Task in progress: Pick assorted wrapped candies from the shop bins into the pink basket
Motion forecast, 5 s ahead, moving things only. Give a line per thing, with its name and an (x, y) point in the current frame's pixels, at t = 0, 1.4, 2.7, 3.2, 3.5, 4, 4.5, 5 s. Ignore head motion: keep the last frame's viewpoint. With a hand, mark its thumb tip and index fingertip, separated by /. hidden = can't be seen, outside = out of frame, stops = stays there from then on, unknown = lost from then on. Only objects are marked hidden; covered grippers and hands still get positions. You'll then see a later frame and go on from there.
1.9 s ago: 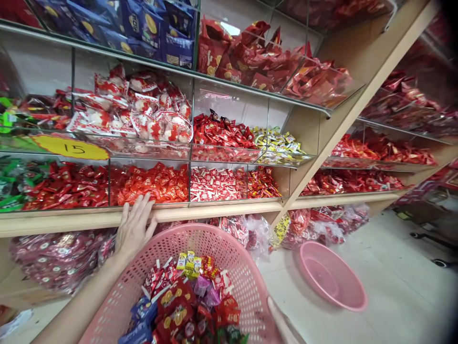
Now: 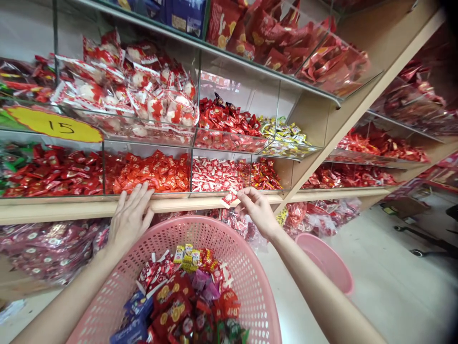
red-and-white wrapped candy: (230, 198) (229, 268) hidden hidden hidden hidden hidden hidden
red-and-white wrapped candy: hidden hidden hidden hidden hidden hidden (234, 196) (228, 270)
right hand: (237, 192)/(239, 198) (232, 259)/(231, 267) (240, 233)/(237, 239) (248, 181)/(244, 183) unknown

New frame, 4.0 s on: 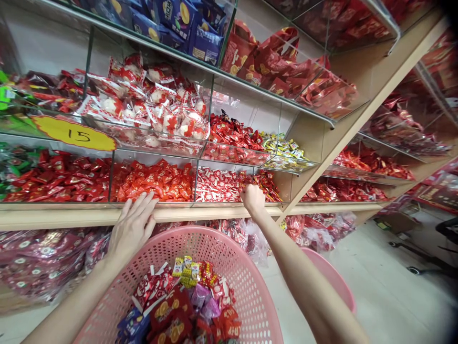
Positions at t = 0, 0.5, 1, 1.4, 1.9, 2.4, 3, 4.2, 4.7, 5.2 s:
red-and-white wrapped candy: hidden (240, 206) (231, 285) (228, 294) hidden hidden hidden hidden hidden hidden
orange-red wrapped candy: hidden hidden hidden hidden hidden hidden hidden hidden (190, 241) (223, 281)
right hand: (246, 192)/(245, 193) (245, 203)/(248, 208) (234, 278)/(235, 282) (235, 287)/(231, 293) (234, 272)/(231, 276) (235, 274)/(231, 270) (229, 252)/(230, 256) unknown

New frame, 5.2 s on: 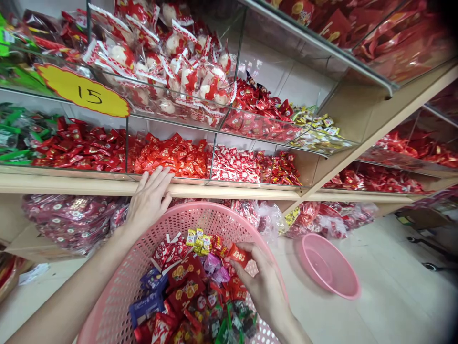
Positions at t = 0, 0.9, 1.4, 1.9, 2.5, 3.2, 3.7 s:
orange-red wrapped candy: (238, 255) (244, 283) (240, 284) hidden hidden hidden hidden
right hand: (233, 261)/(236, 249) (250, 286)/(244, 285) (250, 288)/(245, 289) (246, 252)/(240, 250) (190, 165)/(185, 164) (187, 172)/(188, 168) (183, 168)/(185, 165)

